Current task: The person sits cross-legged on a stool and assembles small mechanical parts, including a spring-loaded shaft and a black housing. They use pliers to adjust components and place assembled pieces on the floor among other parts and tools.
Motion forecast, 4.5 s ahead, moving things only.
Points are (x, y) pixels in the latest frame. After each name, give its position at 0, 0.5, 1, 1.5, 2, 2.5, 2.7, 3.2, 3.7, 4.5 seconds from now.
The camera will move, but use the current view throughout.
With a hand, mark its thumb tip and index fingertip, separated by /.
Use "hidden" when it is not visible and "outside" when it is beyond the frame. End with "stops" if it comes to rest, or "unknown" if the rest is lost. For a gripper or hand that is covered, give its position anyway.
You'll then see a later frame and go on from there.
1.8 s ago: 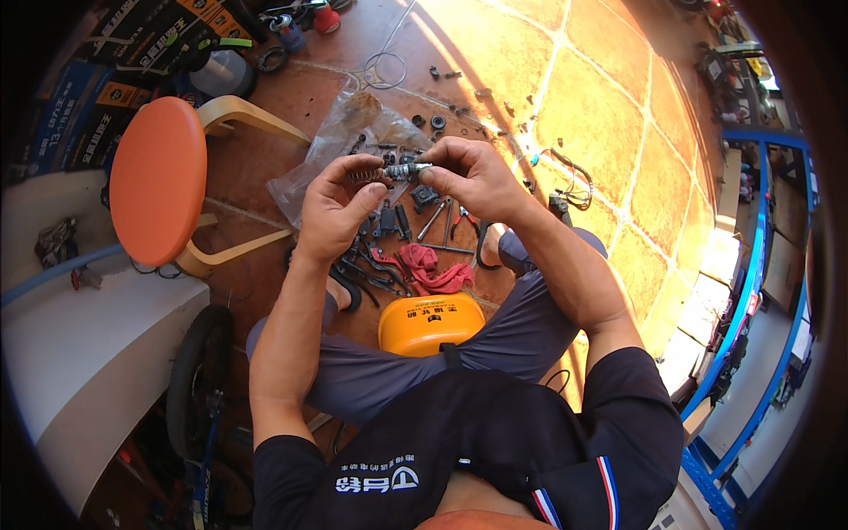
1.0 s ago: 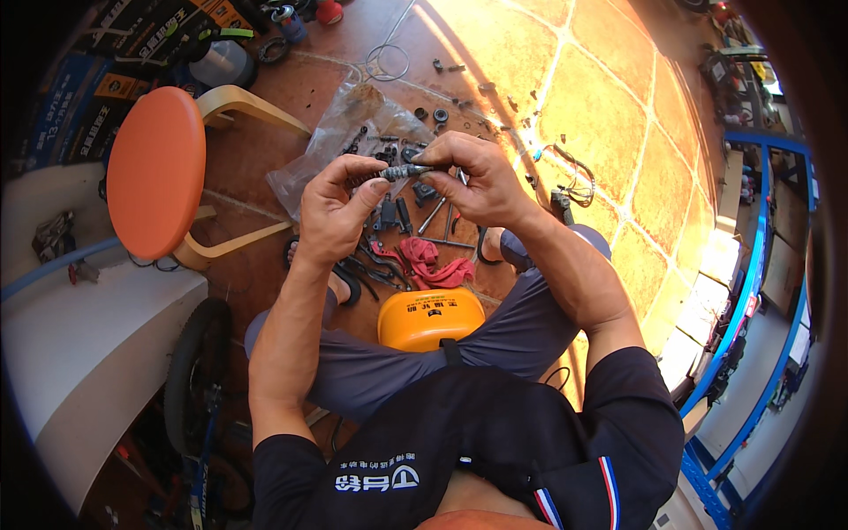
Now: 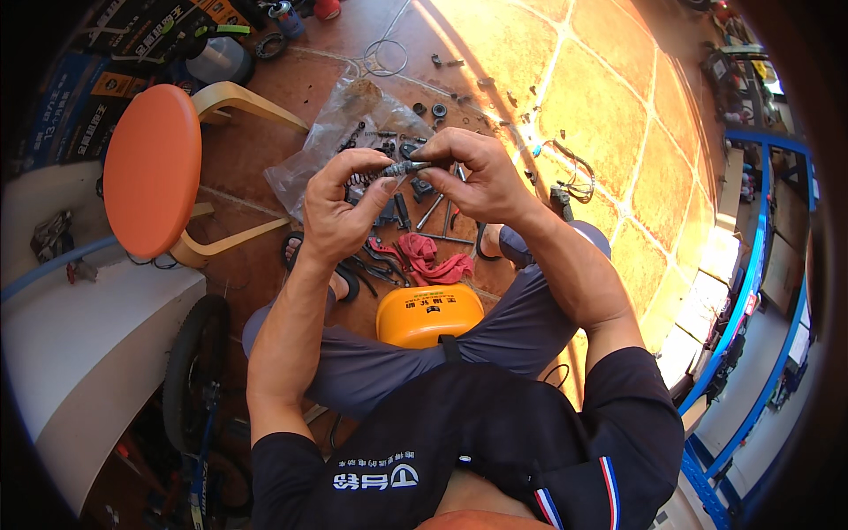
silver piston shaft with spring: (392, 170) (390, 170) (396, 165) (394, 161) (383, 162) (377, 162) (378, 157) (386, 156) (390, 158) (383, 165)
left hand: (391, 181)/(386, 160) (394, 184)/(390, 160) (388, 176)/(385, 159) (386, 173)/(383, 154) (378, 173)/(371, 153) (376, 174)/(370, 156) (374, 170)/(367, 153) (379, 173)/(371, 154) stops
right hand: (423, 177)/(420, 161) (425, 176)/(419, 159) (424, 172)/(417, 150) (423, 164)/(421, 149) (414, 165)/(412, 145) (417, 159)/(413, 138) (415, 156)/(418, 136) (413, 160)/(416, 136) (420, 147)/(415, 148) (416, 156)/(412, 154)

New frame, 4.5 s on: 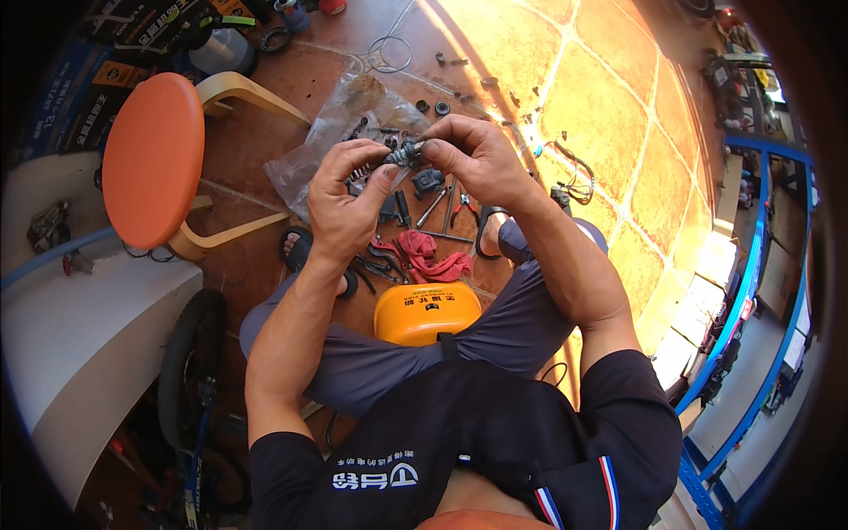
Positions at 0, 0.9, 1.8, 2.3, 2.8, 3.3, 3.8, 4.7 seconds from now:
silver piston shaft with spring: (395, 158) (377, 136) (373, 144) (454, 107) (397, 127) (404, 128) (404, 128) hidden
dark piston shaft with spring: (457, 62) (457, 62) (457, 62) (457, 62) (457, 62) (457, 60) (443, 73) (361, 130)
left hand: (389, 171)/(384, 151) (367, 153)/(378, 135) (340, 152)/(357, 137) (373, 178)/(358, 154) (399, 226)/(391, 190) (373, 236)/(362, 203) (377, 221)/(367, 189) (333, 139)/(343, 128)
right hand: (423, 151)/(419, 150) (409, 151)/(407, 136) (405, 157)/(403, 141) (465, 112)/(470, 110) (413, 135)/(418, 132) (471, 71)/(470, 66) (458, 87)/(460, 84) (413, 151)/(414, 135)

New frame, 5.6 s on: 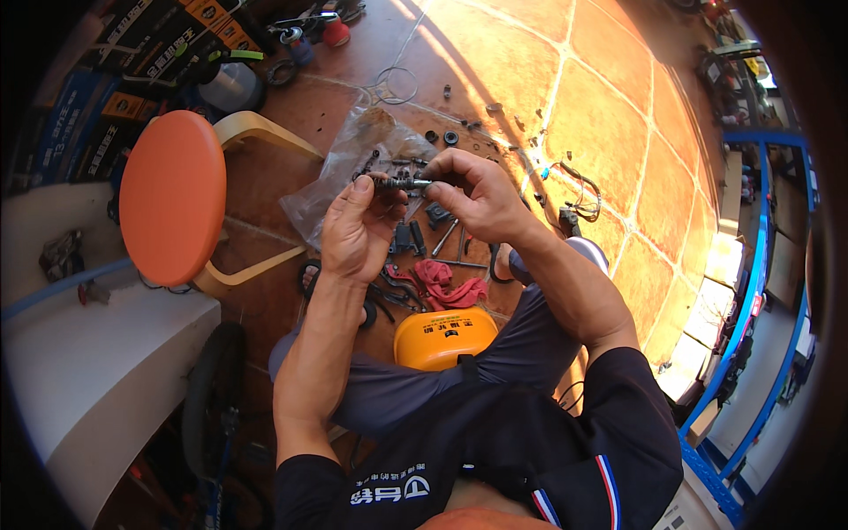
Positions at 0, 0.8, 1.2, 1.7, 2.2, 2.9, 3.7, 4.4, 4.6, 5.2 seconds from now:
left hand: (357, 181)/(377, 177) (356, 185)/(375, 169) (356, 187)/(375, 166) (358, 187)/(371, 167) (360, 187)/(372, 169) (362, 189)/(370, 166) (370, 189)/(377, 171) stops

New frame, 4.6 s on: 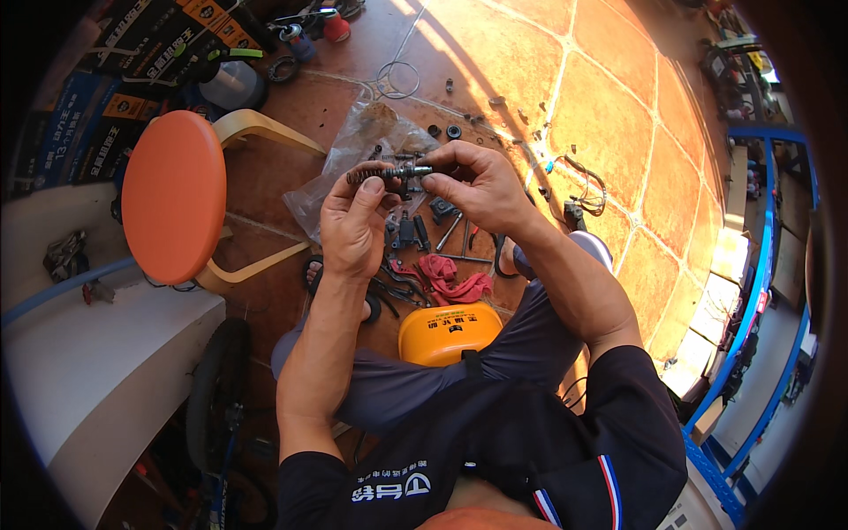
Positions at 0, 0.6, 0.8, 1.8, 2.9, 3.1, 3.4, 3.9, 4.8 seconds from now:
dark piston shaft with spring: (392, 172) (393, 172) (394, 173) (447, 163) (402, 155) stops
black clamp bracket: (497, 101) (497, 101) (497, 101) (497, 101) (497, 101) (497, 101) (497, 101) (450, 95) (443, 97)
left hand: (370, 183)/(378, 165) (374, 183)/(376, 165) (375, 184)/(375, 164) (307, 175)/(308, 158) (409, 220)/(399, 199) (412, 224)/(402, 205) (418, 238)/(408, 215) (415, 253)/(406, 229) (398, 260)/(381, 240)
right hand: (425, 183)/(420, 168) (424, 183)/(418, 165) (424, 183)/(420, 165) (458, 169)/(464, 168) (550, 157)/(552, 157) (548, 154)/(548, 152) (502, 115)/(499, 106) (446, 107)/(449, 99) (521, 121)/(522, 119)

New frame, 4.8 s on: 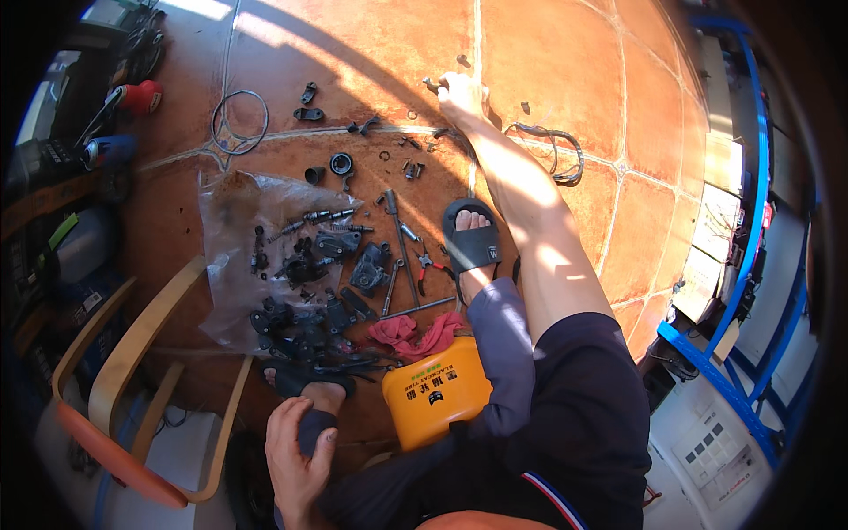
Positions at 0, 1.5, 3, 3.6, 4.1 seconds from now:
small black curved clamp: (432, 85) (298, 153) stops
small dark bolt: (462, 61) (466, 61) (346, 104) hidden hidden
left hand: (334, 431)/(306, 408) (331, 420)/(306, 395) (350, 465)/(322, 435) unknown
right hand: (438, 90)/(439, 84) (459, 69)/(460, 67) (347, 107)/(349, 98) (352, 126)/(351, 118) (341, 136)/(331, 126)

